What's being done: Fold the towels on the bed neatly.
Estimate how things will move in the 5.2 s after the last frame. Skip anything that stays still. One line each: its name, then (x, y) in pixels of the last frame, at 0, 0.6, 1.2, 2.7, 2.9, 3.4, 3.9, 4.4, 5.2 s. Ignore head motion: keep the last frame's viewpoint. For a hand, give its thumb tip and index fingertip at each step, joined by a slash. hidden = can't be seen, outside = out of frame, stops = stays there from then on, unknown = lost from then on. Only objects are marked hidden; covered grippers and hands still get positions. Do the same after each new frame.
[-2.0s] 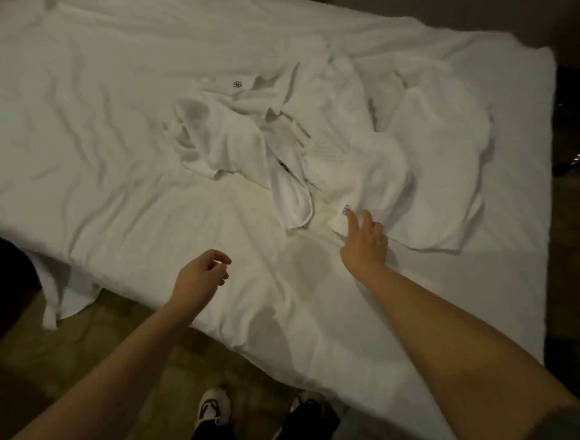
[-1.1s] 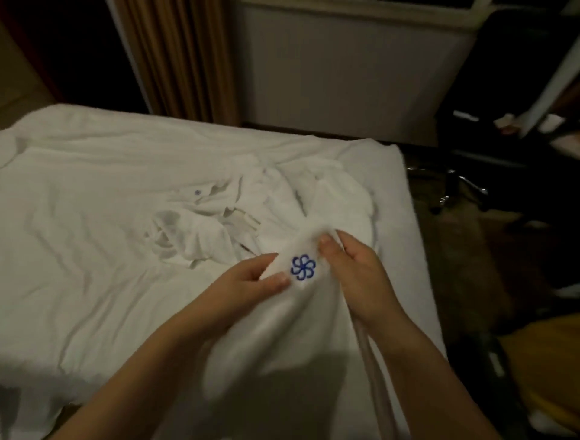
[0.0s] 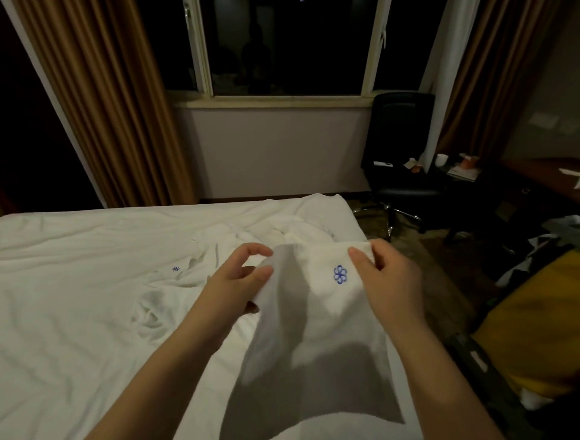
small white towel with blue flower logo: (313, 340) (324, 350) (298, 343) (388, 262) (391, 271) (384, 291) (356, 291) (340, 253) (315, 282)
left hand: (269, 258)/(277, 254) (336, 244)/(340, 261) (313, 261)/(307, 267) (347, 280)/(335, 247) (333, 282)/(334, 291) (331, 273)/(320, 286) (341, 246)/(349, 254) (343, 228)/(358, 238) (310, 237)/(323, 237)
right hand: (350, 247)/(354, 261) (315, 271)/(311, 259) (317, 285)/(320, 276) (412, 173)/(411, 185) (428, 172)/(430, 190) (464, 194)/(460, 203) (396, 232)/(400, 239) (339, 266)/(342, 249) (348, 267)/(359, 246)

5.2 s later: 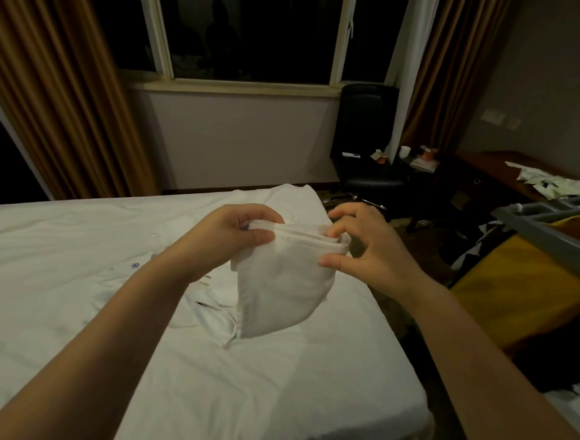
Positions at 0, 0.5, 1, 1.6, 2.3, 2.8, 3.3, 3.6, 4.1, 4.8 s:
small white towel with blue flower logo: (283, 275) (265, 272) (300, 253) (322, 301) (307, 339) (314, 301) (307, 277) (313, 281) (290, 250) (297, 279)
left hand: (274, 229)/(287, 229) (261, 225)/(270, 226) (278, 203)/(269, 186) (328, 262)/(330, 234) (329, 278)/(316, 278) (306, 239)/(318, 239) (283, 225)/(290, 218) (280, 236)/(285, 222) (251, 216)/(255, 199) (271, 241)/(278, 234)
right hand: (313, 259)/(324, 238) (302, 251)/(310, 245) (312, 202)/(332, 214) (307, 251)/(326, 244) (330, 269)/(340, 273) (319, 236)/(315, 231) (358, 236)/(359, 224) (350, 239)/(353, 222) (349, 214)/(369, 193) (347, 241)/(313, 249)

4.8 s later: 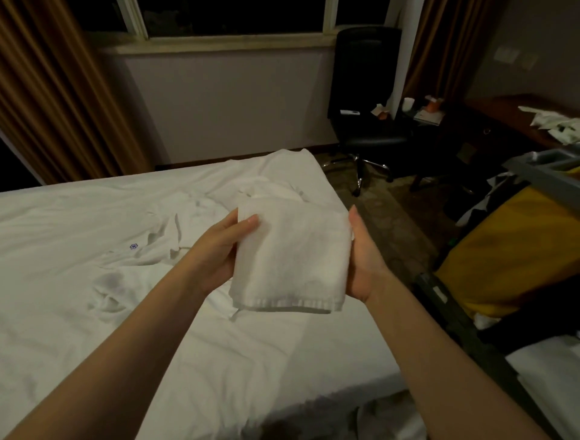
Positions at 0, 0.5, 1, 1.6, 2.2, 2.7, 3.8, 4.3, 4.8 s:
small white towel with blue flower logo: (293, 254) (338, 283) (344, 295) (338, 295) (341, 303) stops
white hand towel with dark flower logo: (131, 286) (131, 286) (131, 286) (131, 286) (131, 286) (160, 294) (242, 288) (257, 268) (283, 248)
left hand: (260, 216)/(267, 207) (312, 264)/(306, 255) (337, 307)/(322, 289) (326, 320)/(318, 302) (200, 337)/(194, 331) (186, 334)/(176, 303) (234, 215)/(230, 229) (218, 217)/(214, 225) (214, 241)/(203, 243)
right hand: (346, 208)/(308, 220) (356, 261)/(357, 263) (350, 289)/(367, 276) (339, 308)/(338, 296) (226, 308)/(231, 291) (199, 300)/(199, 294) (231, 195)/(233, 191) (259, 188)/(262, 154) (330, 128)/(340, 128)

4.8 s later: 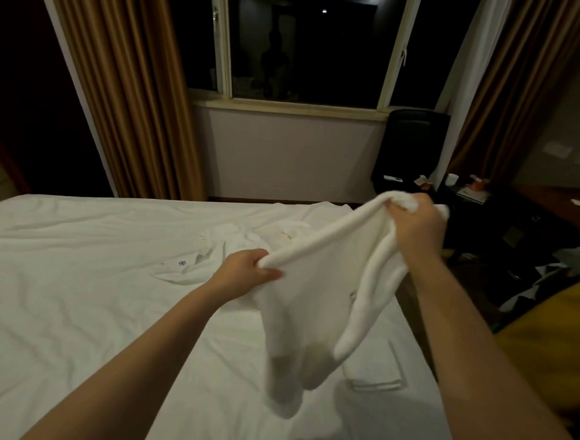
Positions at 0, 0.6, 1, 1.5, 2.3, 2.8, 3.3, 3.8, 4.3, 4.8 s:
white hand towel with dark flower logo: (326, 290) (321, 298) (311, 324) (303, 319) (308, 316) (293, 311) (272, 314) (239, 304) (219, 325) (231, 302)
left hand: (282, 268)/(272, 268) (312, 255)/(306, 256) (301, 247)/(298, 249) (308, 233)/(313, 235) (314, 231)/(315, 201) (298, 216)/(318, 220) (245, 205)/(259, 207) (174, 236)/(182, 235) (157, 246)/(157, 246) (171, 241)/(173, 243)
right hand: (394, 196)/(401, 197) (337, 242)/(337, 210) (331, 233)/(337, 243) (320, 230)/(318, 232) (316, 223)/(313, 205) (305, 244)/(315, 226) (295, 318)/(299, 308) (329, 273)/(322, 272) (303, 303)/(308, 300) (334, 271)/(335, 266)

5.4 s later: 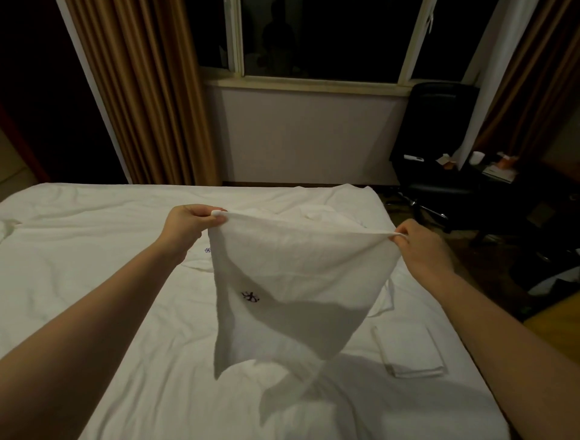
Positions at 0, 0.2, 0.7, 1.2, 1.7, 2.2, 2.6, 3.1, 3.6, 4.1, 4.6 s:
white hand towel with dark flower logo: (295, 290) (299, 276) (296, 264) (290, 366) (293, 363) (294, 366) (295, 361) (295, 358) (292, 360) (262, 350) (253, 353)
left hand: (227, 213)/(228, 208) (227, 219)/(230, 216) (220, 251)/(221, 248) (217, 392)/(221, 393) (233, 351)/(235, 351) (239, 347)/(229, 354) (235, 339)/(236, 351) (248, 366)/(226, 364) (267, 380)/(261, 362) (266, 391)/(255, 364) (239, 367)/(230, 366)
right hand: (396, 229)/(397, 237) (391, 217)/(385, 221) (395, 251)/(389, 248) (388, 376)/(382, 375) (348, 336)/(350, 338) (340, 332)/(345, 335) (343, 342)/(348, 345) (339, 359)/(352, 346) (338, 360)/(350, 347) (244, 364)/(252, 346) (254, 372)/(250, 354)

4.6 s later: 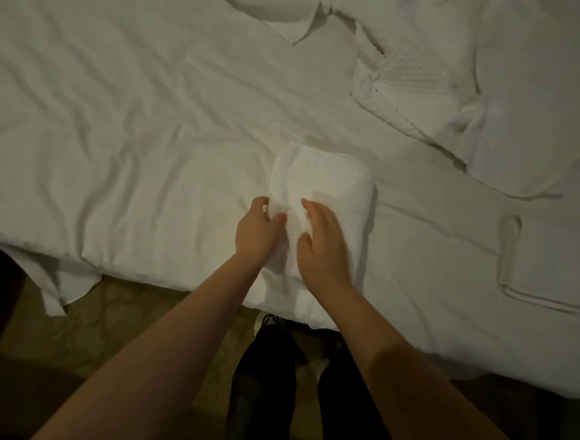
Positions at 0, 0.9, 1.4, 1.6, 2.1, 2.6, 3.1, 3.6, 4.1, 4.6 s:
white hand towel with dark flower logo: (319, 213) (345, 223) (460, 231) stops
white towel with red logo: (527, 104) (527, 104) (527, 104) (527, 104) outside hidden hidden hidden hidden hidden
left hand: (281, 208)/(267, 198) (327, 209)/(303, 172) (435, 227)/(417, 190) (427, 221)/(412, 185) (487, 214)/(484, 193) unknown
right hand: (305, 230)/(304, 199) (357, 236)/(378, 213) (475, 250)/(489, 229) (523, 209)/(534, 194) outside unknown

